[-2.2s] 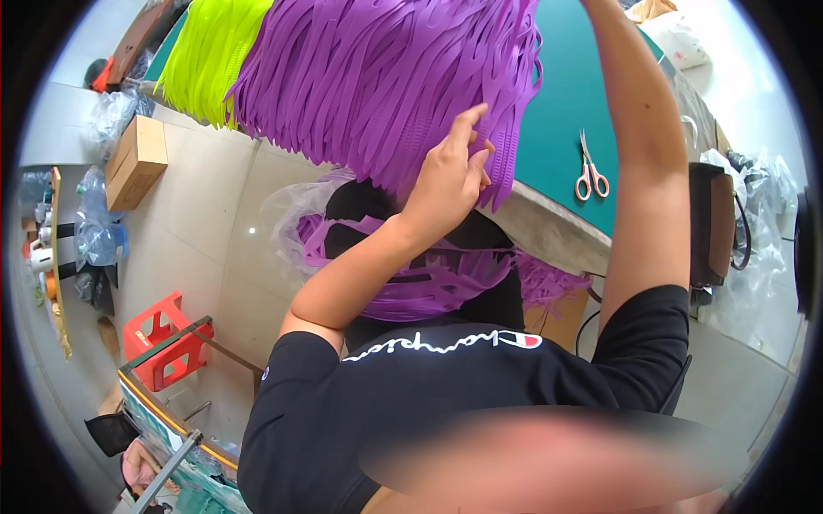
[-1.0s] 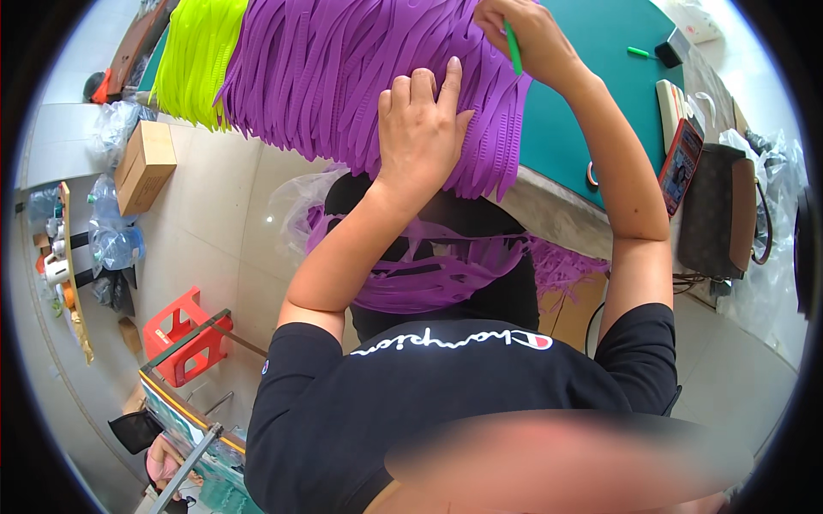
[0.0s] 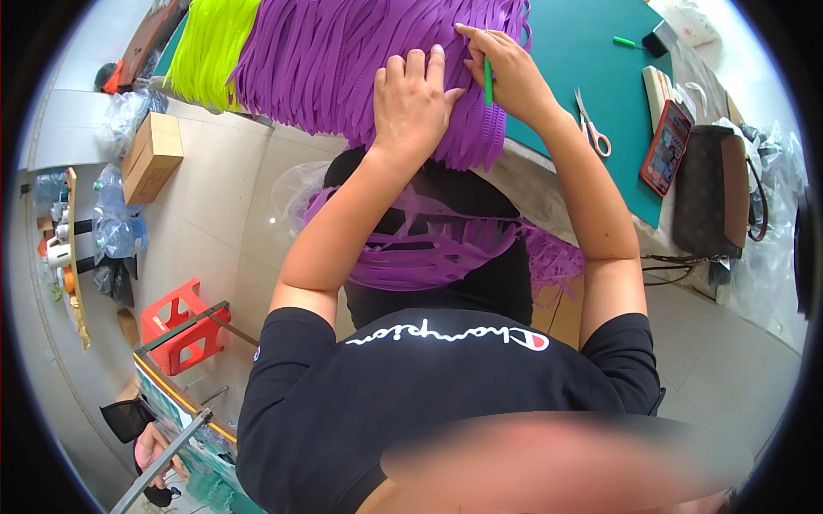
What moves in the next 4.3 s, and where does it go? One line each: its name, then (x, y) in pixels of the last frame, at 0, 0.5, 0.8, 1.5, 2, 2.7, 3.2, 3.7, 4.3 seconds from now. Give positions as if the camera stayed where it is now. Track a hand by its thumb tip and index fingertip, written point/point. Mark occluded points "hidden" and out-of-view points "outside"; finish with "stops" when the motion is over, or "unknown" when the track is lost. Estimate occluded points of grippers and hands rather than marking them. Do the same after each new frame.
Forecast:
green-handled trimming knife: (489, 77) (477, 218) (481, 243) (542, 257) (520, 238) (538, 241) (533, 241) (697, 167) (515, 289)
bundle of joined purple rubber straps: (418, 254) (397, 250) (391, 256) (420, 206) (443, 236) (425, 225) (424, 225) (438, 279) (433, 227)
left hand: (456, 94)/(439, 49) (313, 224)/(314, 233) (326, 231)/(331, 220) (453, 238)/(442, 196) (452, 233)/(464, 222) (459, 236)/(456, 212) (461, 238)/(458, 217) (413, 343)/(450, 282) (453, 216)/(457, 224)
right hand: (473, 59)/(459, 25) (447, 205)/(477, 203) (450, 220)/(474, 227) (513, 255)/(507, 239) (492, 228)/(481, 217) (504, 236)/(499, 226) (497, 236)/(494, 226) (673, 137)/(670, 129) (481, 246)/(482, 243)

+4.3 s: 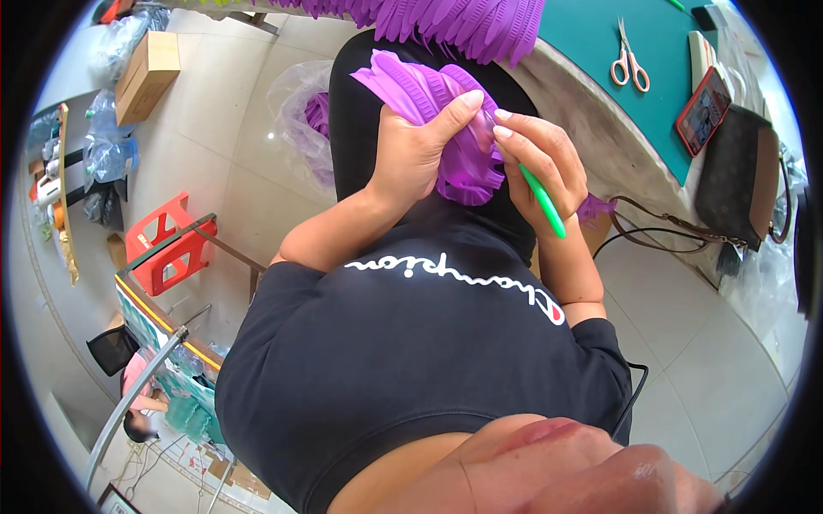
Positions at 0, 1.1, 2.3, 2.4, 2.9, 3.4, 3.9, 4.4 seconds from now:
green-handled trimming knife: (538, 193) hidden (784, 362) hidden (745, 269) (633, 189) (595, 202) (715, 233)
bundle of joined purple rubber straps: (444, 116) (418, 150) (376, 148) (394, 160) (364, 147) stops
purple rubber strap: hidden (661, 190) (684, 222) (687, 208) (585, 105) (528, 123) (533, 121) (426, 100)
left hand: (472, 93)/(476, 103) (395, 117)/(360, 61) (300, 117)/(301, 71) (337, 95)/(325, 23) (562, 146)/(562, 134) (538, 141)/(543, 121) (548, 146)/(548, 122) (360, 110)/(372, 46)
right hand: (501, 136)/(505, 128) (715, 218)/(717, 213) unknown

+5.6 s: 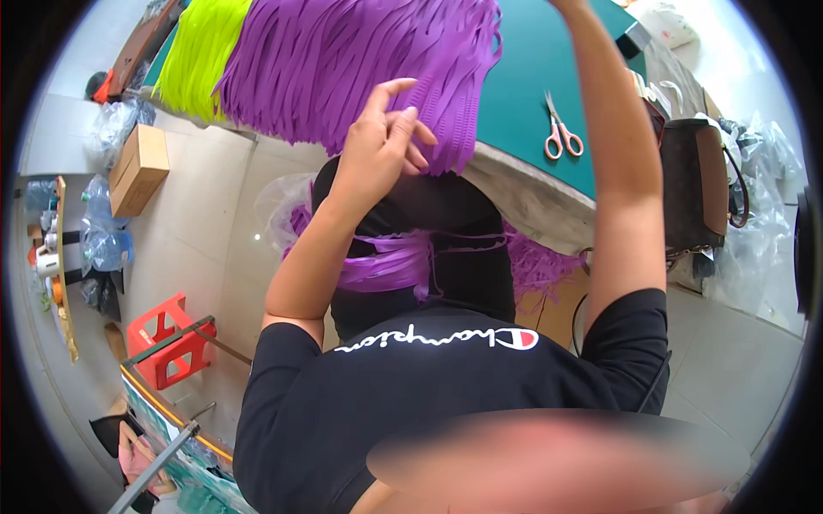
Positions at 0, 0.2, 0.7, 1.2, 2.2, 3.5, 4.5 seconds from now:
green-handled trimming knife: hidden hidden (404, 280) (455, 266) (560, 242) (603, 229) (510, 288)
bundle of joined purple rubber straps: (379, 265) (379, 265) (320, 258) (343, 264) (437, 207) (427, 249) (425, 212)
purple rubber strap: (450, 77) (414, 85) hidden hidden hidden hidden hidden
left hand: (416, 116)/(412, 94) (355, 142)/(341, 114) (290, 232)/(300, 229) (294, 287)/(317, 220) (480, 219)/(476, 184) (439, 231)/(443, 225) (460, 210)/(459, 208)
right hand: outside outside (380, 254)/(384, 252) (401, 260)/(439, 246) (529, 230)/(526, 215) (547, 214)/(538, 209) (477, 251)/(484, 240)

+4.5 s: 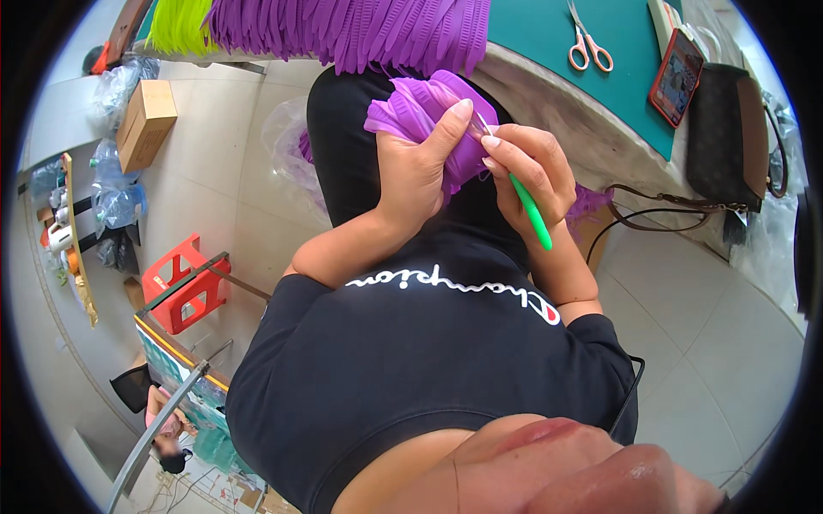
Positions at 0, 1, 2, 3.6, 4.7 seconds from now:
green-handled trimming knife: (525, 200) (556, 147) hidden (769, 347) hidden
bundle of joined purple rubber straps: (431, 118) (431, 123) (351, 176) (400, 188) (400, 188)
purple rubber strap: hidden hidden (681, 242) (662, 234) outside
left hand: (464, 104)/(463, 102) (481, 134)/(469, 123) (211, 157)/(216, 152) (269, 98)/(275, 92) (464, 69)/(475, 53)
right hand: (485, 153)/(493, 138) (496, 132)/(529, 134) (788, 305)/(787, 302) unknown

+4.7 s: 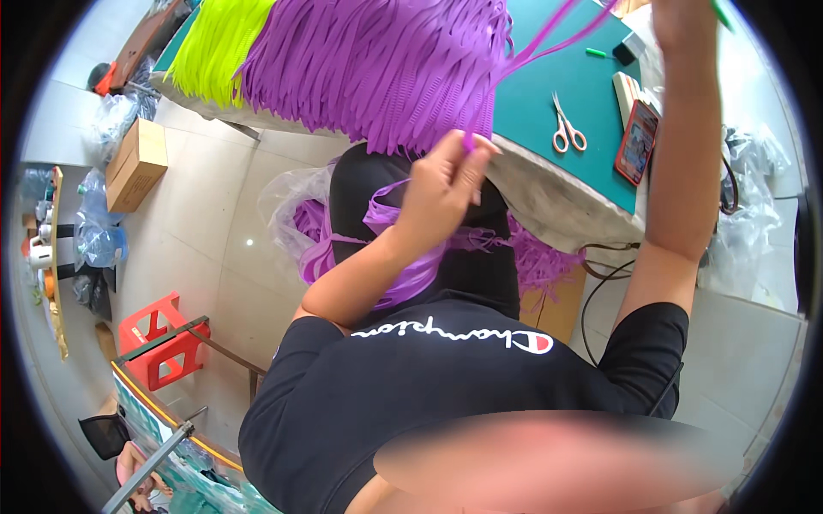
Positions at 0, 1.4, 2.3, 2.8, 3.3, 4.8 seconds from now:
green-handled trimming knife: hidden (629, 170) (648, 165) (656, 163) (649, 179) (649, 191)
bundle of joined purple rubber straps: (392, 257) (382, 269) (496, 240) (487, 217) (490, 215) (494, 221)
left hand: (490, 161)/(494, 147) (278, 256)/(299, 212) (463, 216)/(487, 208) (467, 256)/(478, 204) (464, 255)/(470, 201) (457, 255)/(463, 200)

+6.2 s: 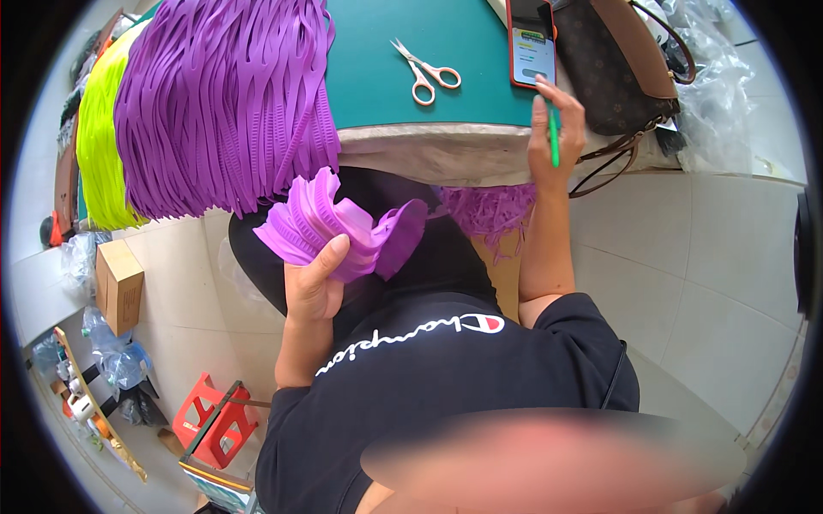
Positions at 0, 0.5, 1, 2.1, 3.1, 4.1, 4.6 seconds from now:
green-handled trimming knife: (554, 134) (448, 179) (457, 187) (427, 260) (469, 241) (720, 207) (743, 178)
bundle of joined purple rubber straps: (337, 234) (324, 202) (322, 206) (326, 218) (298, 250) (248, 290) (306, 295)
purple rubber strap: hidden hidden hidden hidden (368, 234) (577, 192) (509, 219)
left hand: (338, 239)/(325, 196) (351, 198)/(325, 164) (359, 216)/(340, 177) (340, 202)/(340, 199) (338, 249)/(273, 196) (139, 332)/(128, 336) (246, 301)/(224, 253)
right hand: (542, 99)/(540, 86) (404, 182)/(395, 181) (406, 164)/(405, 160) (373, 229)/(369, 224) (398, 250)/(440, 234) (741, 160)/(742, 159) (736, 78)/(729, 71)

